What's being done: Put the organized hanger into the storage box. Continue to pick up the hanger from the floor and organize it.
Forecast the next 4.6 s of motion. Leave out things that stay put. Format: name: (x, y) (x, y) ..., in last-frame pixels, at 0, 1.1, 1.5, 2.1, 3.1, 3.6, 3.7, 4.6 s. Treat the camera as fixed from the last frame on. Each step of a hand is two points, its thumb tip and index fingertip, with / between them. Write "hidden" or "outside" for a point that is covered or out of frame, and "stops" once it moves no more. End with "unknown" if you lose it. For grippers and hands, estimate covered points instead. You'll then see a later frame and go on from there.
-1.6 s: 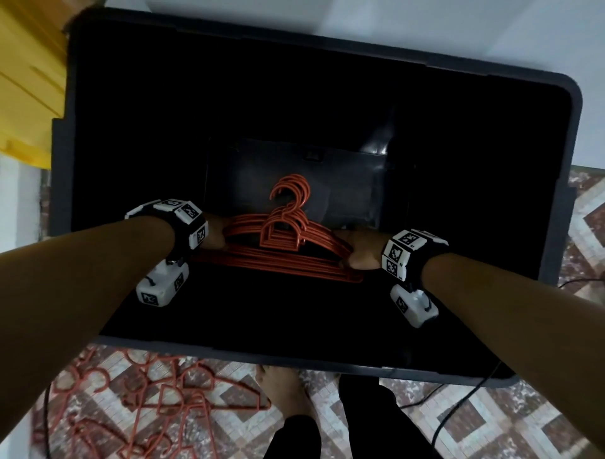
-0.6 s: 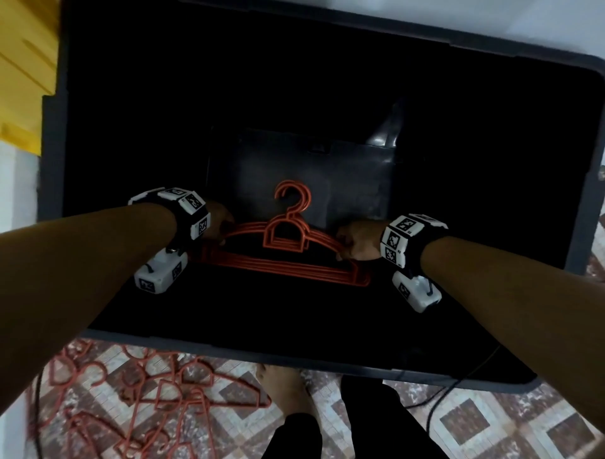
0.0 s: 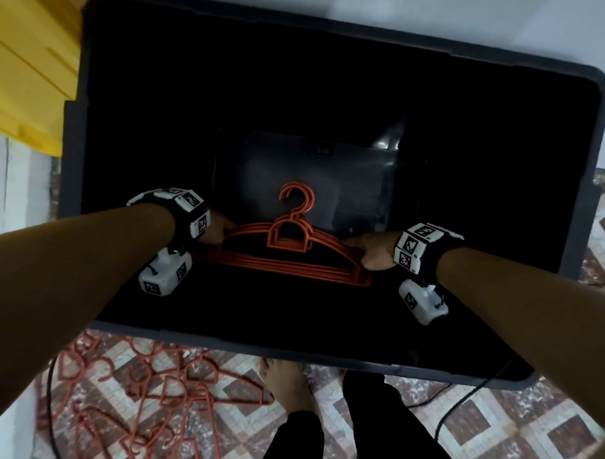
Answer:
stack of red hangers: (289, 244) (262, 268) (262, 268) (262, 268) hidden hidden hidden hidden
bunch of red hangers: hidden hidden hidden (119, 402) (119, 402) (91, 356) (78, 366) outside
left hand: (227, 243)/(234, 230) outside unknown
right hand: (348, 268)/(338, 246) (367, 337)/(340, 304) outside outside (169, 430)/(165, 432) (41, 447)/(35, 452) outside outside

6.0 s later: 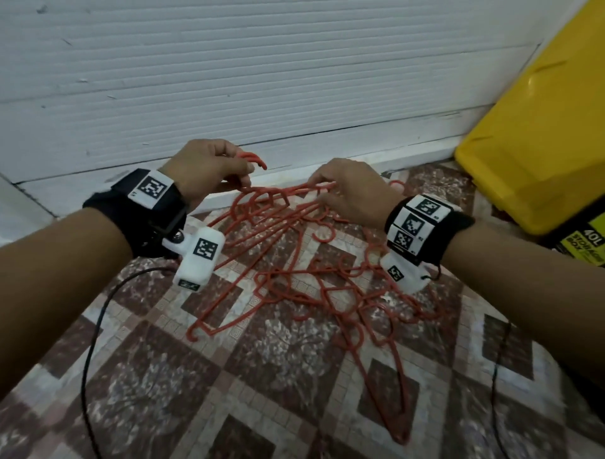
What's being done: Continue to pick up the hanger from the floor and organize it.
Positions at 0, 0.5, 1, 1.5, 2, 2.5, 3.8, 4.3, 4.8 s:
bunch of red hangers: (260, 218) (230, 252) (242, 237) (284, 245) (246, 239) (245, 245) (269, 226) (235, 247) (232, 252)
red plastic hanger: (408, 218) (408, 218) (408, 218) (408, 218) (391, 213) (393, 231) hidden hidden hidden
red plastic hanger: hidden (388, 245) (378, 227) hidden hidden hidden hidden hidden hidden
pair of red hangers: (336, 292) (336, 292) (336, 292) (336, 292) (336, 292) (336, 292) (336, 292) (337, 294) (386, 256)
left hand: (252, 169)/(249, 165) (246, 195)/(246, 183) (247, 184)/(249, 169) (283, 173)/(279, 152) (273, 180)/(267, 166) (259, 181)/(255, 168) (273, 168)/(277, 154) (242, 185)/(246, 173) (247, 188)/(248, 179)
right hand: (317, 197)/(310, 186) (384, 279)/(377, 266) (372, 223)/(371, 223) (288, 218)/(291, 218) (391, 224)/(408, 203) (396, 240)/(421, 221) (315, 189)/(308, 190) (380, 291)/(363, 272) (399, 293)/(393, 282)

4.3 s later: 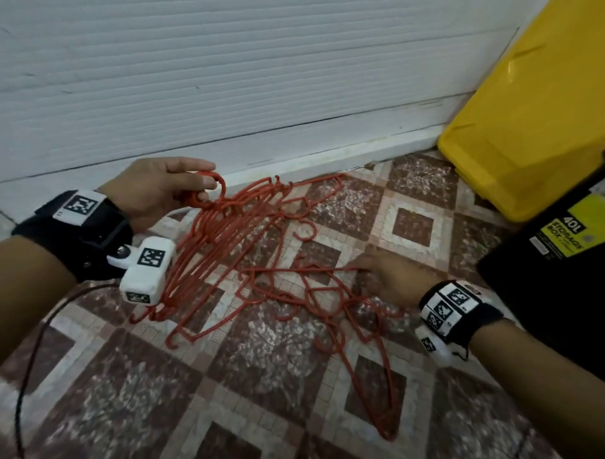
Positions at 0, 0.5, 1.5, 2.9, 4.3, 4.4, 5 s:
bunch of red hangers: (217, 246) (219, 252) (224, 242) (224, 242) (214, 229) (201, 223) (250, 246)
pair of red hangers: (321, 291) (371, 249) (384, 261) (256, 231) (290, 220) (300, 209) (297, 224)
left hand: (212, 183)/(216, 171) (215, 187)/(218, 176) (209, 187)/(216, 175) (216, 159)/(228, 148) (209, 163)/(218, 156) (193, 156)/(202, 149) (261, 179)/(255, 167)
right hand: (364, 286)/(346, 267) (383, 287)/(377, 277) (377, 234)/(367, 232) (275, 206)/(261, 190) (295, 172)/(297, 171) (321, 166)/(322, 165) (292, 189)/(305, 191)

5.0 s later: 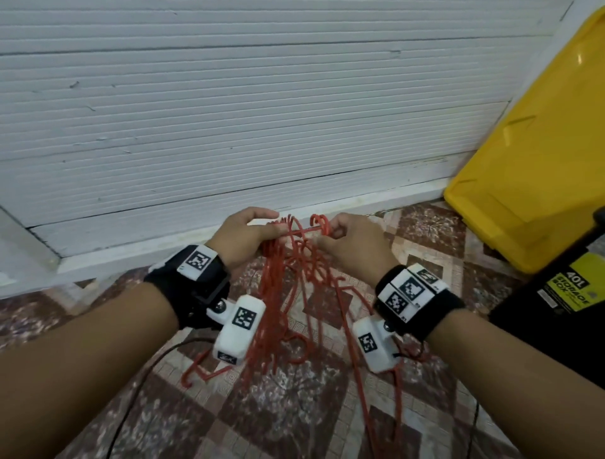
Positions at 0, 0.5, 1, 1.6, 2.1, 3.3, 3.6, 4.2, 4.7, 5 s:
bunch of red hangers: (271, 289) (280, 279) (263, 291) (252, 285) (293, 286) (211, 281) (236, 286) (256, 287) (173, 282) (186, 288)
red plastic hanger: (376, 379) (376, 379) (374, 364) (385, 270) hidden hidden hidden hidden hidden hidden
red plastic hanger: (325, 245) (325, 245) (325, 245) (325, 245) hidden (373, 269) (353, 285) hidden hidden hidden
red plastic hanger: (279, 341) (279, 341) (279, 341) (279, 341) (279, 341) (279, 341) (279, 341) (279, 341) (254, 329) (289, 322)
left hand: (285, 229)/(279, 218) (287, 236)/(279, 218) (270, 226)/(263, 216) (259, 223)/(257, 213) (285, 206)/(277, 201) (204, 232)/(200, 216) (235, 222)/(228, 209) (256, 222)/(247, 203) (170, 219)/(163, 199) (167, 220)/(159, 204)
right hand: (310, 239)/(322, 240) (340, 260)/(332, 253) (429, 349)/(435, 359) (377, 248)/(379, 232) (280, 224)/(287, 211) (386, 290)/(375, 286) (353, 265)/(359, 279) (267, 253)/(270, 266) (293, 344)/(260, 328) (314, 333)/(303, 332)

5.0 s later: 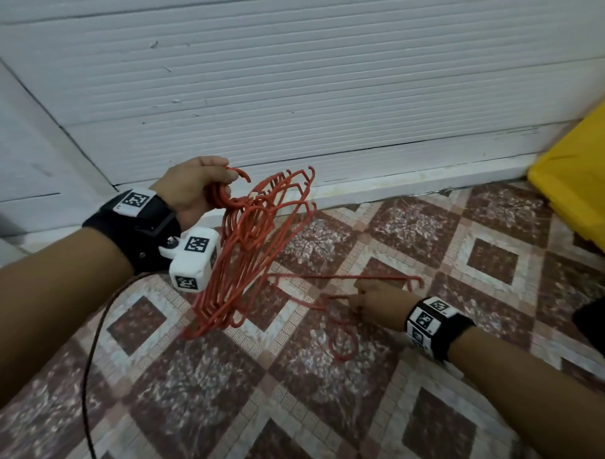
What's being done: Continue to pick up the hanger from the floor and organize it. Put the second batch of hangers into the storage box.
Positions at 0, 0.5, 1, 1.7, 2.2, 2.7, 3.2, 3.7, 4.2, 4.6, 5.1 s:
bunch of red hangers: (248, 248) (294, 246) (331, 243) (334, 205) outside hidden hidden hidden hidden hidden hidden
red plastic hanger: (340, 293) (440, 278) hidden hidden hidden hidden hidden hidden hidden hidden hidden
left hand: (233, 180)/(227, 164) (287, 179)/(280, 160) (333, 170)/(323, 153) (336, 175)/(340, 148) outside unknown
right hand: (365, 308)/(353, 305) (433, 283)/(427, 282) (347, 227)/(345, 226) (374, 220)/(393, 165) outside/(572, 19) unknown

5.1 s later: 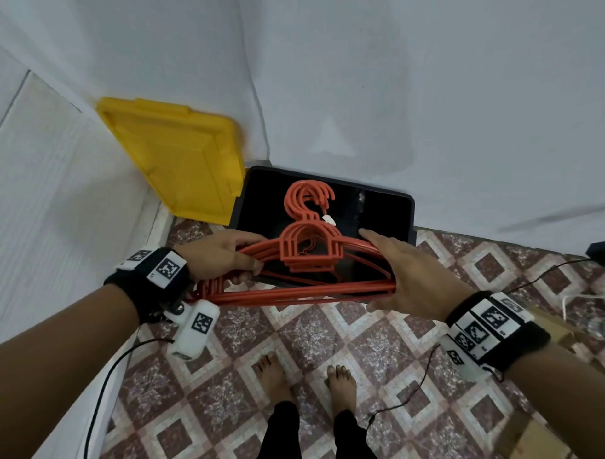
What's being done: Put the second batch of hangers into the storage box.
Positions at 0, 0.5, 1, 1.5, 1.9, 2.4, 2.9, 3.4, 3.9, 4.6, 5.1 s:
bunch of red hangers: (308, 260) (309, 249) (315, 248) (315, 247) (314, 235) (307, 233) (293, 256) (307, 252) (314, 222) (287, 225) (288, 273)
left hand: (262, 266)/(279, 258) (262, 260)/(273, 257) (283, 259)/(293, 232) (286, 270)/(287, 223) (271, 261)/(271, 218) (240, 280)/(256, 207) (220, 295)/(249, 244) (238, 269)/(264, 222) (279, 217)/(251, 205) (267, 232)/(278, 219) (268, 258)/(291, 253)
right hand: (367, 307)/(362, 229) (414, 243)/(395, 235) (417, 234)/(408, 238) (417, 233)/(411, 226) (419, 224)/(412, 219) (406, 232)/(403, 226) (384, 278)/(357, 259) (340, 267)/(349, 275) (343, 261)/(338, 270) (348, 284)/(353, 260) (374, 273)/(326, 192)

